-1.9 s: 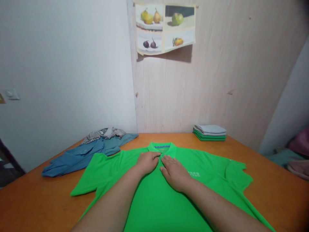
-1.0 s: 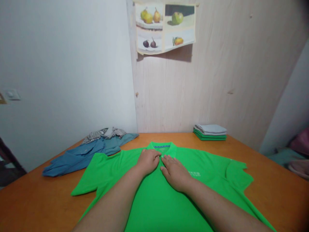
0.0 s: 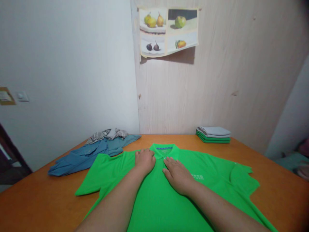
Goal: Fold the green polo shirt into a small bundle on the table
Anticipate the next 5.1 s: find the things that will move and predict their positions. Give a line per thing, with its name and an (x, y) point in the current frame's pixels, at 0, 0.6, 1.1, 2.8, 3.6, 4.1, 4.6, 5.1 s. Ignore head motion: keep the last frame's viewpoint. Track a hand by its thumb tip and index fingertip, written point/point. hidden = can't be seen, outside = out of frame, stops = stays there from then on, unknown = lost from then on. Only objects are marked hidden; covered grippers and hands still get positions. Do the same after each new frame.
left hand: (153, 157)/(154, 156) (162, 161)/(164, 158) (162, 161)/(164, 157) (167, 165)/(169, 159) stops

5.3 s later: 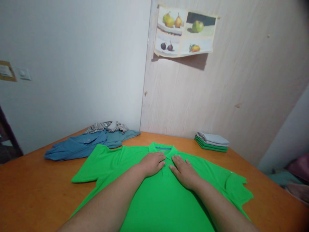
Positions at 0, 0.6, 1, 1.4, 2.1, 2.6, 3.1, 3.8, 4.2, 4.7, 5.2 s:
left hand: (165, 164)/(167, 159) (156, 152)/(157, 149) (142, 151)/(141, 152) (146, 150)/(143, 150) (162, 158)/(156, 148) (163, 162)/(158, 152) (160, 158)/(160, 155) (157, 160)/(159, 160) (157, 160)/(160, 157) (157, 159)/(160, 154) (159, 159)/(160, 158)
right hand: (170, 167)/(171, 158) (167, 170)/(168, 160) (167, 170)/(169, 160) (167, 169)/(169, 159) (166, 169)/(169, 159) (164, 171)/(165, 159) (163, 172)/(164, 160) (163, 172)/(163, 160) stops

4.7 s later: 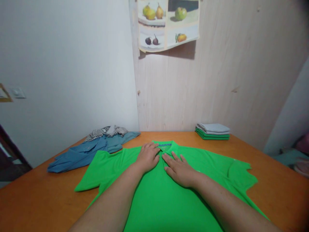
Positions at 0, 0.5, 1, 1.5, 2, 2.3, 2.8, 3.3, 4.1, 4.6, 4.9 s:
left hand: (159, 157)/(161, 151) (160, 157)/(161, 156) (159, 158)/(163, 156) (159, 158)/(163, 156) (162, 160)/(164, 160) (162, 160)/(162, 159) (162, 160)/(165, 156) (162, 160)/(165, 157) (162, 160)/(165, 156) (167, 162)/(169, 156) (166, 162)/(168, 156)

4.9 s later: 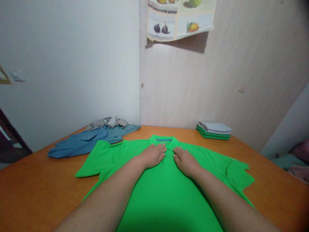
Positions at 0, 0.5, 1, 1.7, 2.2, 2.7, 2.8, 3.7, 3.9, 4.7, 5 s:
right hand: (174, 156)/(173, 150) (170, 160)/(168, 162) (170, 166)/(168, 170) (169, 170)/(168, 170) stops

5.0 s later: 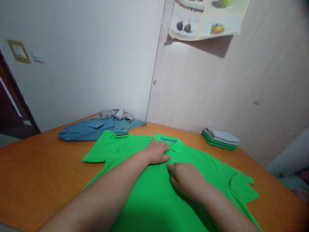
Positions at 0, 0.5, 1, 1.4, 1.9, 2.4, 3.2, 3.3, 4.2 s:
right hand: (172, 171)/(170, 172) (176, 166)/(172, 169) (173, 171)/(171, 174) (180, 153)/(175, 158) (198, 149)/(198, 151) (197, 149)/(195, 149) unknown

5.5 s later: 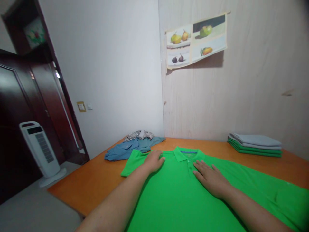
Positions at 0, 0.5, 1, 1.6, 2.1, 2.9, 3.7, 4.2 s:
left hand: (165, 158)/(163, 154) (132, 155)/(130, 156) (136, 160)/(131, 161) (137, 146)/(137, 147) (158, 155)/(158, 155) (156, 151)/(156, 158) (154, 173)/(152, 172) (161, 157)/(161, 160)

